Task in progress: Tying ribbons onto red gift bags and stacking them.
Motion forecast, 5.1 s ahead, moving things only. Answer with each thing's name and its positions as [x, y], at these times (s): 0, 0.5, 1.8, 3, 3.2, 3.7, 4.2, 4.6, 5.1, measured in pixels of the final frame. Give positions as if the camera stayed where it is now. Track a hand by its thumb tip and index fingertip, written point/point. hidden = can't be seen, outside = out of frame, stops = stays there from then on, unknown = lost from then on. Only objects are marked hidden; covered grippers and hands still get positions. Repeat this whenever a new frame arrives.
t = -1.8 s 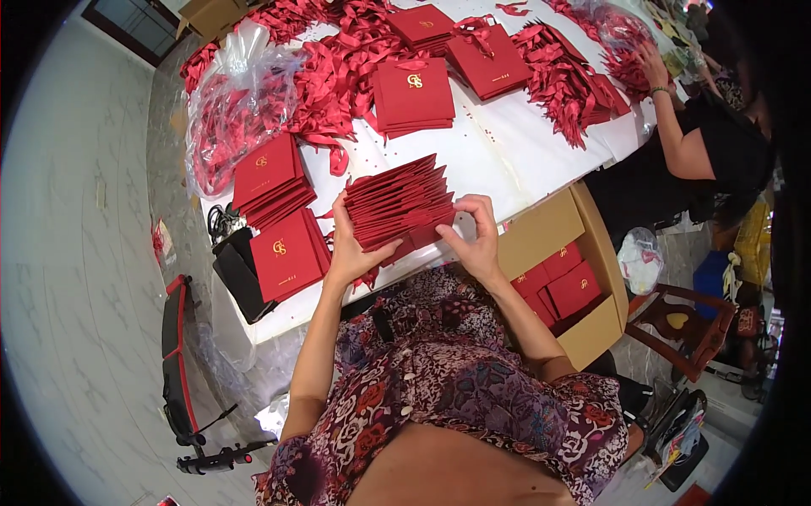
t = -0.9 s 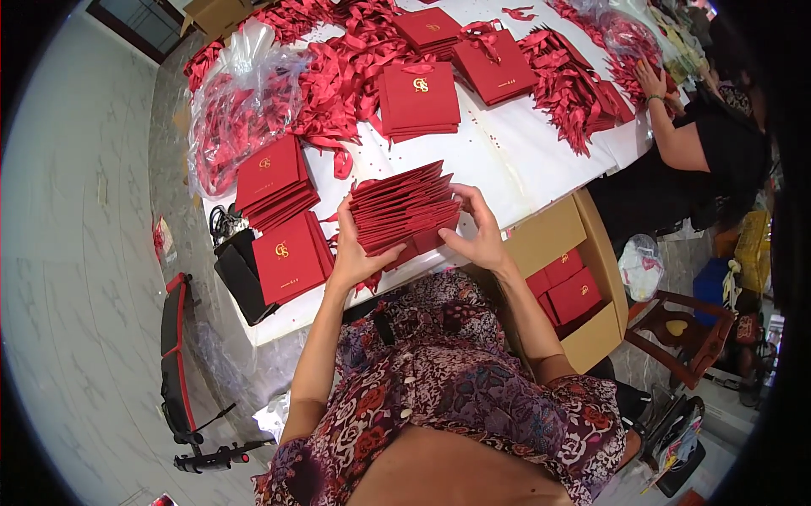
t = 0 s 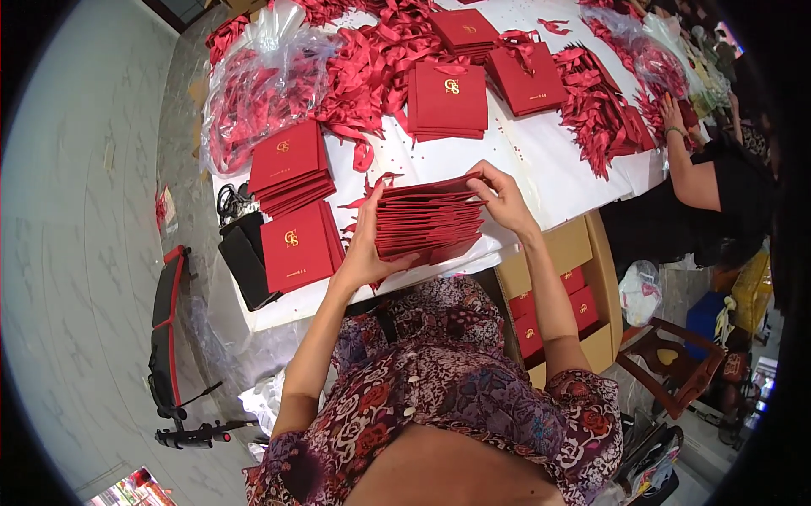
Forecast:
stack of red gift bags: [428, 223] [427, 235] [442, 186] [554, 174] [570, 155] [560, 152] [560, 150] [566, 149] [559, 150]
red gift bag with ribbon handles: [431, 187] [451, 120] [433, 111] [433, 111] [433, 111] [430, 110] [440, 109] stops
left hand: [417, 258]/[382, 187] [414, 265]/[398, 212] [421, 213]/[385, 158] [517, 177]/[484, 153] [464, 167]/[439, 144] [427, 141]/[383, 111] [443, 143]/[395, 108] [448, 144]/[401, 111] [363, 233]/[333, 201]
right hand: [470, 182]/[467, 181] [495, 141]/[492, 138] [476, 208]/[478, 189] [571, 183]/[571, 172] [586, 163]/[590, 156] [573, 158]/[591, 166] [552, 165]/[598, 172] [564, 164]/[601, 166] [470, 183]/[466, 170]

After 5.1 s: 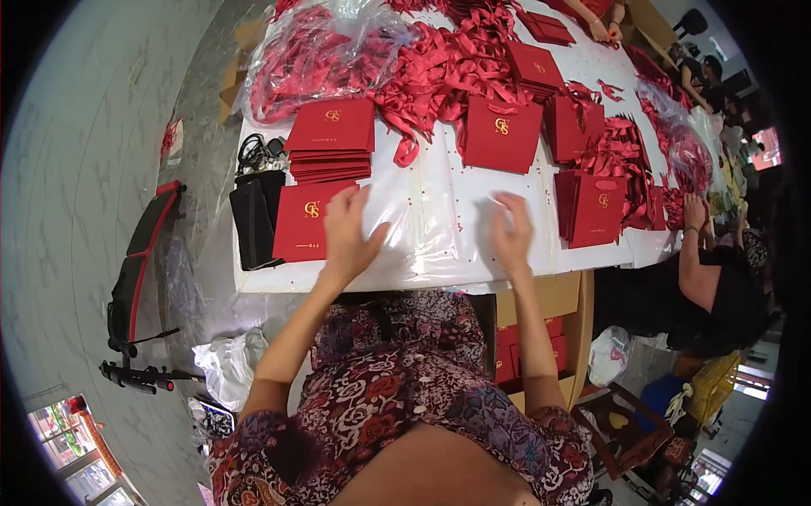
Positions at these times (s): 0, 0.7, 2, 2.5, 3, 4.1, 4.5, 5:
red gift bag: [312, 220] [414, 245] [428, 260] [428, 262] [429, 266] [423, 262] [428, 250] [426, 249]
red satin ribbon: [405, 149] [432, 185] [451, 239] [446, 229] [447, 233] [457, 274] [455, 240] [459, 238]
left hand: [388, 225]/[369, 185] [436, 268]/[430, 232] [435, 241]/[434, 222] [437, 237]/[441, 220] [441, 245]/[447, 231] [448, 246]/[442, 235] [441, 218]/[432, 210] [422, 254]/[422, 255]
right hand: [501, 211]/[502, 198] [462, 223]/[456, 207] [450, 235]/[455, 234] [450, 232]/[458, 232] [451, 238]/[459, 235] [472, 203]/[472, 206] [450, 257]/[459, 265] [476, 226]/[484, 225]

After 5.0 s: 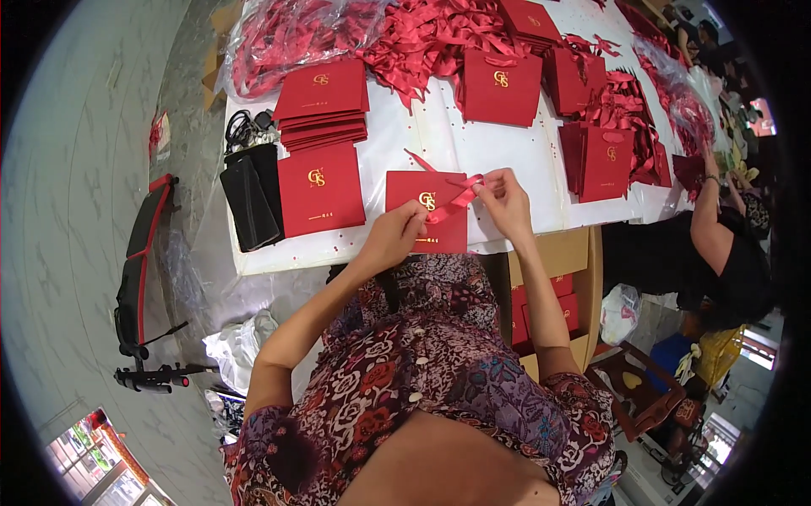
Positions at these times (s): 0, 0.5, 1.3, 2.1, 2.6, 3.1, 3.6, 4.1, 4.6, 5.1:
red gift bag: [427, 211] [425, 215] [436, 220] [440, 225] [435, 233] [431, 236] [431, 235] [428, 231] [426, 198] [407, 214]
red satin ribbon: [461, 197] [419, 186] [424, 179] [433, 205] [441, 237] [433, 225] [431, 224] [436, 222] [455, 185] [411, 151]
left hand: [423, 217]/[423, 218] [407, 192]/[403, 179] [413, 193]/[413, 184] [423, 201]/[418, 190] [423, 207]/[422, 199] [412, 204]/[405, 197] [411, 175]/[399, 172] [423, 176]/[417, 175] [421, 209]/[415, 188] [412, 244]/[421, 202]
right hand: [479, 183]/[487, 181] [420, 197]/[422, 191] [426, 195]/[431, 192] [441, 186]/[439, 190] [427, 195]/[428, 201] [421, 170]/[429, 170] [425, 174]/[430, 175] [429, 171]/[425, 171] [469, 143]/[460, 145] [439, 118]/[443, 118]

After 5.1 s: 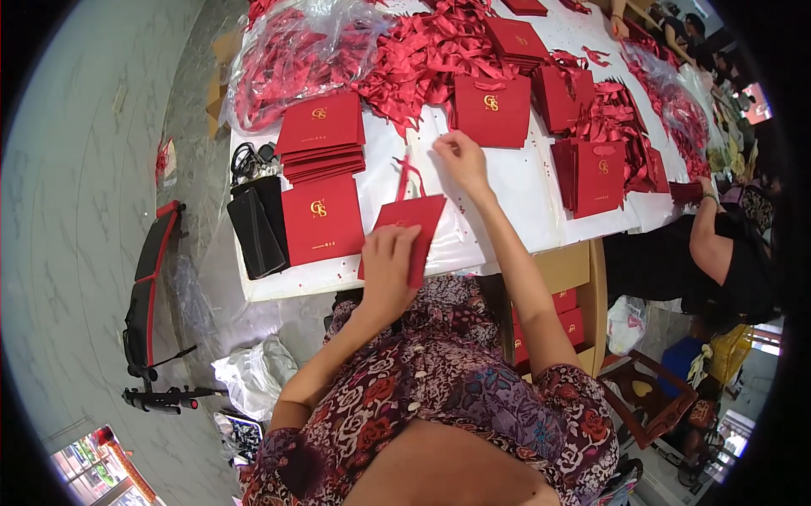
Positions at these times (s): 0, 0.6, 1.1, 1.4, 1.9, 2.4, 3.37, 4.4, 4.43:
red gift bag: [405, 239] [420, 243] [419, 242] [421, 243] [419, 243] [422, 244] [418, 254] [425, 253] [426, 253]
red satin ribbon: [405, 180] [400, 173] [400, 173] [400, 173] [400, 173] [400, 173] [387, 185] [403, 185] [402, 185]
red satin ribbon: hidden [407, 153] [431, 156] [460, 188] [458, 226] [529, 234] [501, 242] [495, 236] [496, 236]
left hand: [412, 268]/[418, 227] [421, 212]/[419, 183] [443, 200]/[449, 200] [431, 215]/[426, 197] [426, 230]/[422, 202] [424, 228]/[418, 205] [422, 225]/[425, 206] [435, 221]/[436, 213] [435, 221]/[436, 214]
right hand: [434, 145]/[438, 144] [435, 179]/[439, 175] [448, 197]/[445, 193] [529, 187]/[523, 189] [484, 213]/[484, 206] [597, 235]/[602, 226] [436, 218]/[441, 214] [442, 222]/[448, 215] [441, 222]/[447, 215]

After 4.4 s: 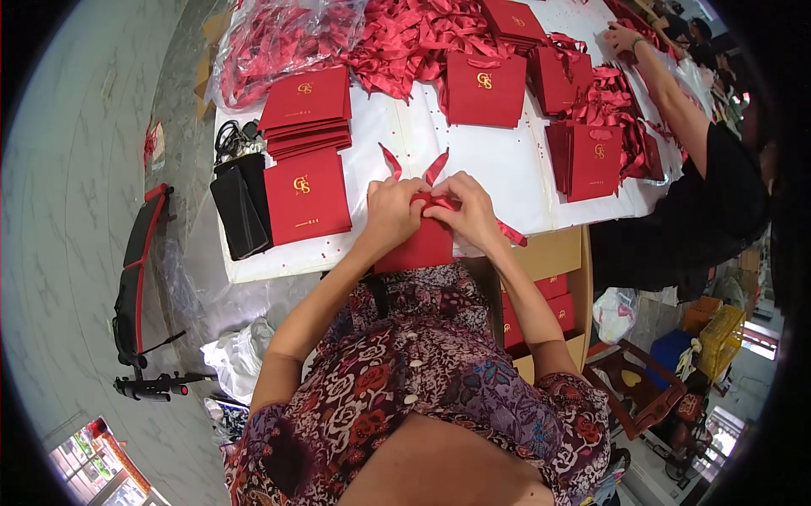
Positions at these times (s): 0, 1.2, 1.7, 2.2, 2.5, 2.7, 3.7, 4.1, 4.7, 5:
red gift bag: [414, 233] [401, 208] [398, 208] [398, 208] [398, 208] [400, 209] [427, 219] [433, 223] [424, 230] [421, 233]
red satin ribbon: [392, 162] [378, 145] [378, 145] [378, 145] [378, 145] [378, 145] [402, 156] [400, 163] [410, 164] [396, 165]
red satin ribbon: [488, 218] [446, 190] [432, 189] [422, 185] [416, 185] [417, 186] [460, 192] [461, 195] [446, 229] [445, 233]
left hand: [425, 201]/[426, 193] [405, 172]/[400, 164] [415, 214]/[422, 216] [396, 204]/[410, 209] [397, 198]/[413, 193] [379, 190]/[376, 170] [396, 196]/[400, 185] [403, 200]/[403, 194] [409, 203]/[408, 195] [409, 206]/[408, 197]
right hand: [432, 202]/[438, 194] [448, 226]/[461, 225] [443, 176]/[457, 171] [399, 212]/[398, 202] [398, 218]/[397, 207] [407, 205]/[411, 197] [413, 201]/[422, 199] [409, 207]/[415, 200] [417, 191]/[415, 194] [414, 193]/[408, 196]

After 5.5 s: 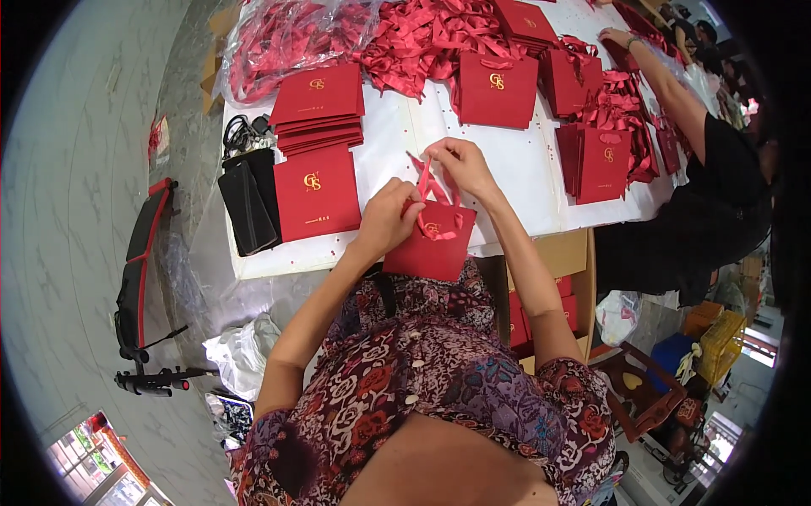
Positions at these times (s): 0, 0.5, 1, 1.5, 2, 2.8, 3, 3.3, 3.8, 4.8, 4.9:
red gift bag: [430, 239] [416, 227] [415, 223] [433, 210] [432, 193] [495, 124] [507, 91] [502, 104] stops
red gift bag: [317, 192] [317, 192] [317, 192] [317, 192] [317, 192] [317, 192] [317, 192] [312, 195] [410, 209] stops
red satin ribbon: [421, 171] [411, 149] [413, 146] [443, 155] [417, 141] hidden hidden hidden hidden hidden hidden
red satin ribbon: [431, 223] [428, 217] [433, 208] [444, 200] [430, 155] hidden hidden hidden hidden hidden hidden
red satin ribbon: hidden hidden hidden hidden hidden hidden hidden hidden [410, 99] [493, 232] [491, 232]
left hand: [423, 205]/[417, 199] [410, 158]/[400, 149] [420, 165]/[414, 163] [420, 194]/[409, 169] [416, 182]/[406, 159] [407, 133]/[405, 120] [392, 170]/[389, 152] [358, 219]/[340, 189] [435, 233]/[429, 202] [419, 196]/[415, 169] [421, 198]/[417, 169]
right hand: [432, 150]/[428, 152] [426, 169]/[440, 168] [427, 161]/[426, 161] [459, 140]/[455, 145] [475, 148]/[488, 130] [520, 132]/[526, 119] [533, 96]/[543, 89] [488, 96]/[494, 87] [423, 114]/[427, 111] [490, 214]/[482, 208] [473, 205]/[466, 198]

